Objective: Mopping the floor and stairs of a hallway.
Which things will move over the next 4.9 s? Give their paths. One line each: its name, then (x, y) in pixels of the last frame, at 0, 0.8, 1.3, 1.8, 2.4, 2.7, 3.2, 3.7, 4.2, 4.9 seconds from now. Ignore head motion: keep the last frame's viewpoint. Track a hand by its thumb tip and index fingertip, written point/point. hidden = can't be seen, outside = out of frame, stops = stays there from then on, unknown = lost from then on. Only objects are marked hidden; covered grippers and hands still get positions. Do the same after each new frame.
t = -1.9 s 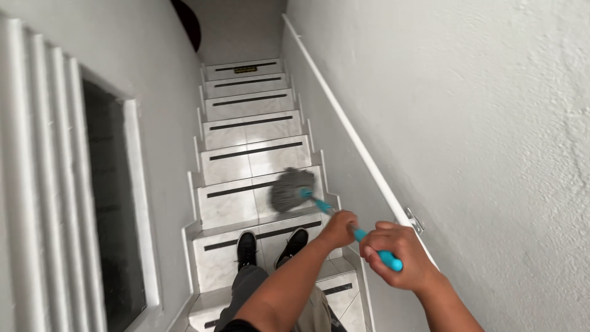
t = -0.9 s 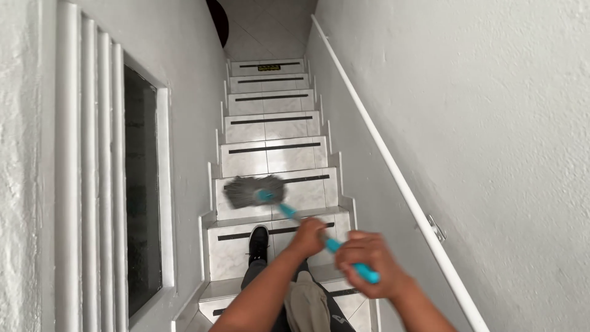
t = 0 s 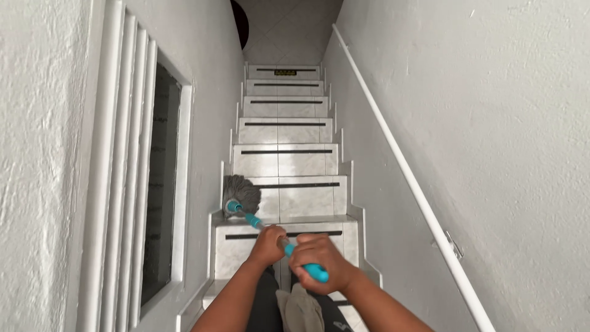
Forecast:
gray string mop with teal handle: (253, 220) (353, 214) (341, 224) (335, 242) (386, 331) outside outside outside outside outside
left hand: (285, 243)/(284, 244) (363, 232)/(363, 224) (335, 246)/(349, 229) (340, 250)/(342, 251) (391, 320)/(392, 318) outside outside outside outside outside
right hand: (301, 275)/(299, 275) (354, 236)/(359, 229) (341, 230)/(343, 243) (344, 257)/(347, 273) outside outside outside outside outside outside

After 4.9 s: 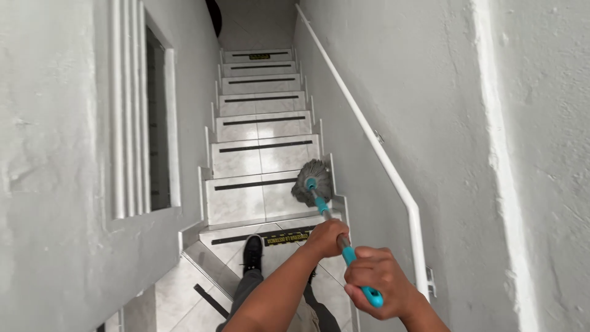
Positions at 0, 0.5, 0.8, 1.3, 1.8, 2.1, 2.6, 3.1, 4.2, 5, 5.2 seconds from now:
gray string mop with teal handle: (322, 205) (231, 224) (305, 218) (266, 220) (186, 230) (180, 230) (182, 231) (182, 235) (239, 170) (298, 146) (252, 151)
left hand: (342, 240)/(340, 242) (269, 252)/(264, 250) (340, 249)/(334, 249) (302, 249)/(300, 248) (236, 250)/(231, 251) (231, 252)/(227, 252) (232, 250)/(227, 252) (230, 255)/(228, 255) (267, 200)/(270, 193) (322, 188)/(322, 189) (287, 188)/(285, 189)
right hand: (350, 290)/(355, 293) (276, 295)/(281, 299) (346, 293)/(354, 303) (309, 297)/(309, 297) (212, 295)/(219, 298) (194, 297)/(204, 301) (197, 293)/(206, 297) (194, 304)/(202, 309) (269, 201)/(268, 205) (315, 190)/(322, 192) (283, 188)/(290, 187)

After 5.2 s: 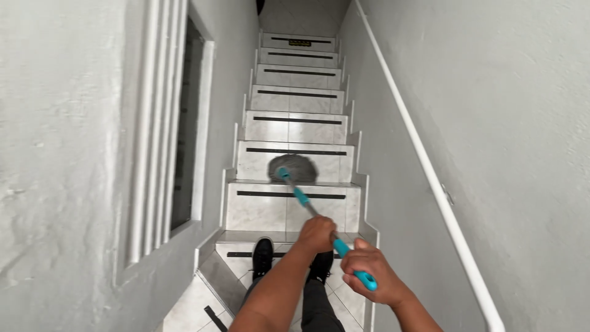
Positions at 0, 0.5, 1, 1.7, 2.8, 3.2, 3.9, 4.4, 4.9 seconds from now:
gray string mop with teal handle: (301, 197) (238, 189) (240, 167) (256, 197) (318, 195) (248, 192) (327, 205) (364, 207) (342, 239)
left hand: (331, 236)/(329, 237) (251, 208)/(254, 206) (262, 193)/(264, 193) (285, 229)/(288, 217) (331, 238)/(331, 240) (274, 227)/(272, 230) (350, 232)/(346, 233) (377, 251)/(381, 234) (375, 260)/(376, 263)
right hand: (345, 278)/(355, 279) (244, 266)/(244, 265) (254, 244)/(249, 247) (297, 263)/(301, 264) (333, 285)/(335, 286) (275, 271)/(279, 274) (378, 288)/(372, 293) (366, 258)/(372, 255) (379, 323)/(385, 331)

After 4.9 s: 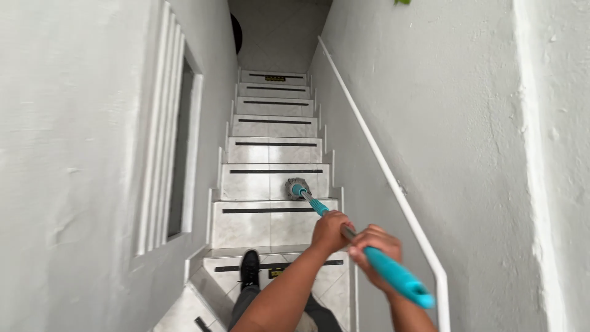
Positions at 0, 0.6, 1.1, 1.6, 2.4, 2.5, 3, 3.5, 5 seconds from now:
gray string mop with teal handle: (319, 207) (242, 275) (320, 286) (365, 277) (260, 298) (263, 304) (246, 320) outside outside
left hand: (348, 231)/(348, 233) (287, 271)/(289, 269) (356, 294)/(360, 295) (390, 309)/(387, 306) (297, 301)/(297, 301) (298, 299)/(298, 297) (276, 298)/(277, 292) outside outside
right hand: (348, 250)/(353, 257) (301, 310)/(307, 293) outside outside outside outside outside outside outside

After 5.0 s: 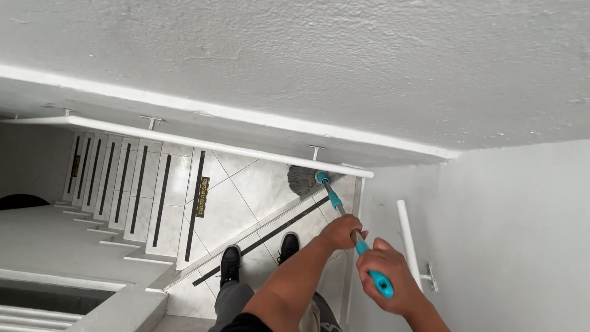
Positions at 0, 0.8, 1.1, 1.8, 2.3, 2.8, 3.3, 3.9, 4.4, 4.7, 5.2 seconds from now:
gray string mop with teal handle: (336, 200) (229, 201) (307, 207) (237, 227) (308, 199) (273, 218) (321, 198) (199, 209) (160, 278) (198, 264) (265, 228)
left hand: (364, 235)/(354, 237) (267, 235)/(264, 237) (315, 239)/(315, 240) (256, 250)/(264, 250) (319, 238)/(314, 238) (285, 250)/(289, 256) (330, 238)/(328, 235) (242, 245)/(240, 245) (220, 276)/(220, 276) (260, 263)/(257, 265) (302, 255)/(306, 258)
right hand: (363, 280)/(368, 283) (266, 282)/(269, 285) (296, 277)/(297, 277) (244, 305)/(238, 310) (294, 292)/(298, 292) (287, 306)/(290, 306) (318, 289)/(323, 288) (214, 320)/(214, 319) (195, 321)/(200, 321) (253, 313)/(256, 312) outside

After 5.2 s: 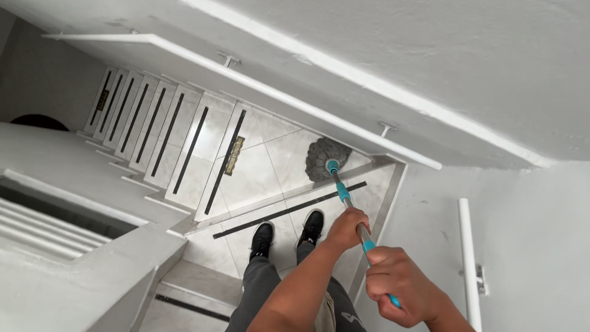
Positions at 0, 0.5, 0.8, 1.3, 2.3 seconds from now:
gray string mop with teal handle: (343, 192) (210, 233) (264, 204) (370, 199) (328, 275)
left hand: (359, 229)/(364, 232) (254, 255)/(252, 256) (308, 231)/(301, 233) (372, 245)/(367, 242) (329, 297)/(328, 299)
right hand: (387, 303)/(388, 300) (264, 307)/(266, 306) (343, 297)/(346, 296) (384, 319)/(389, 316) outside

